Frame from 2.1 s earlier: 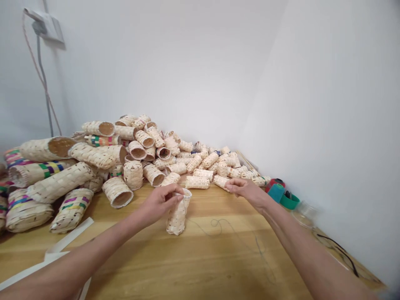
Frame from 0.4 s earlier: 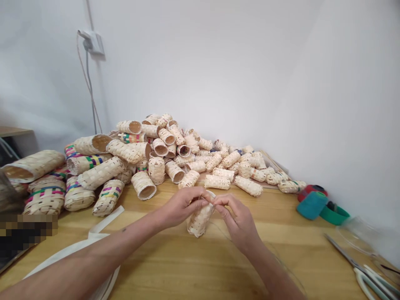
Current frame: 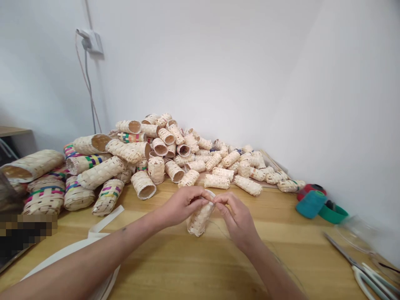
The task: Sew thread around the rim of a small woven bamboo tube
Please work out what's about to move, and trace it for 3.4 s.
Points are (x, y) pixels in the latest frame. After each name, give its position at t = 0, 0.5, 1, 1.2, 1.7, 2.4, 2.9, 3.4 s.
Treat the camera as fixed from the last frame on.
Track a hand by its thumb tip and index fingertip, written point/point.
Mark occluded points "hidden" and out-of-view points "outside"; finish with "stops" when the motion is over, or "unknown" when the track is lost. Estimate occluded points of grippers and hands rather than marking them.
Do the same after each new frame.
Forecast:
thin thread with needle: (219, 218) (220, 226) (221, 228) stops
left hand: (207, 201)/(212, 203) (208, 202)/(209, 209) (208, 204)/(209, 210) (209, 205)/(209, 212) (210, 206)/(209, 215) (212, 211)/(211, 214) (212, 210)/(211, 216) (211, 208)/(211, 214)
right hand: (218, 203)/(214, 205) (221, 200)/(215, 203) (219, 204)/(212, 207) (220, 204)/(212, 208) (218, 206)/(212, 213) (219, 206)/(212, 210) (219, 207)/(214, 213) (218, 207)/(212, 214)

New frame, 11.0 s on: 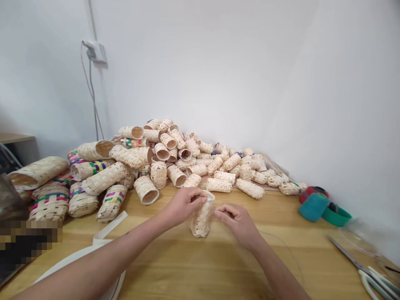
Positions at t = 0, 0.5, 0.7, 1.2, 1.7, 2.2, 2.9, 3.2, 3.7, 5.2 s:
small woven bamboo tube: (202, 216) (204, 217) (205, 217) (205, 218) (207, 217) (211, 233) (210, 235) (209, 234) stops
thin thread with needle: (275, 238) (275, 246) (272, 247) (271, 249) (234, 205) (233, 212) (227, 207) (232, 202) (223, 218) (222, 220)
left hand: (207, 199)/(208, 205) (211, 203)/(217, 201) (213, 205)/(220, 206) (213, 206)/(215, 204) (213, 205)/(210, 209) (222, 219)/(220, 224) (222, 227)/(227, 230) (219, 223)/(216, 228) stops
right hand: (215, 210)/(217, 220) (222, 222)/(221, 232) (219, 228)/(220, 240) (220, 224)/(223, 235) (239, 201)/(237, 205) (239, 210)/(233, 208) (226, 201)/(225, 209) (239, 200)/(230, 190) (226, 215)/(219, 217) (224, 215)/(218, 222)

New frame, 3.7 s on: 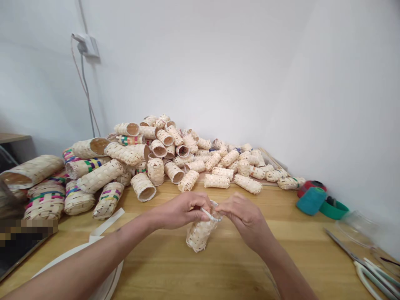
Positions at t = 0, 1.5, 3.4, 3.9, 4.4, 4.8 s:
small woven bamboo tube: (202, 229) (202, 229) (204, 221) (201, 196) (213, 206) (211, 214)
thin thread with needle: (219, 213) (218, 215) hidden hidden (230, 238) (216, 240)
left hand: (212, 218)/(210, 221) (211, 218)/(211, 224) (212, 207)/(207, 217) (202, 195)/(206, 199) (212, 214)/(217, 216) (212, 209)/(216, 214)
right hand: (222, 211)/(214, 213) (220, 210)/(214, 217) (213, 252)/(206, 249) unknown

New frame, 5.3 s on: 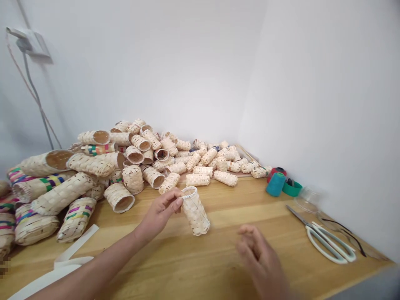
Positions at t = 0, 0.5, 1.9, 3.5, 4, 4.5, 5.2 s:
small woven bamboo tube: (195, 211) (201, 220) (194, 212) (193, 204) (193, 204) (210, 217) (200, 243)
thin thread with needle: (225, 233) (211, 222) (215, 229) hidden hidden hidden (258, 268)
left hand: (182, 200)/(185, 206) (189, 209)/(192, 217) (186, 198)/(188, 203) (191, 215)/(192, 219) (192, 214)/(193, 218) (192, 228)/(198, 231) (200, 239)/(201, 250)
right hand: (235, 239)/(234, 234) (216, 226)/(209, 225) (221, 225)/(221, 215) unknown

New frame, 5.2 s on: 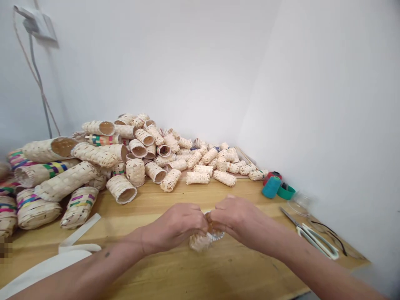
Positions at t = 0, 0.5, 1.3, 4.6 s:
small woven bamboo tube: (205, 234) (204, 242) (198, 235) (197, 216)
thin thread with needle: (256, 258) (243, 248) (223, 234) hidden
left hand: (206, 231)/(205, 241) (203, 220)/(202, 221) (201, 212)/(201, 215) (196, 205)/(197, 207)
right hand: (212, 223)/(217, 230) (232, 210)/(237, 218) (219, 202)/(217, 200) unknown

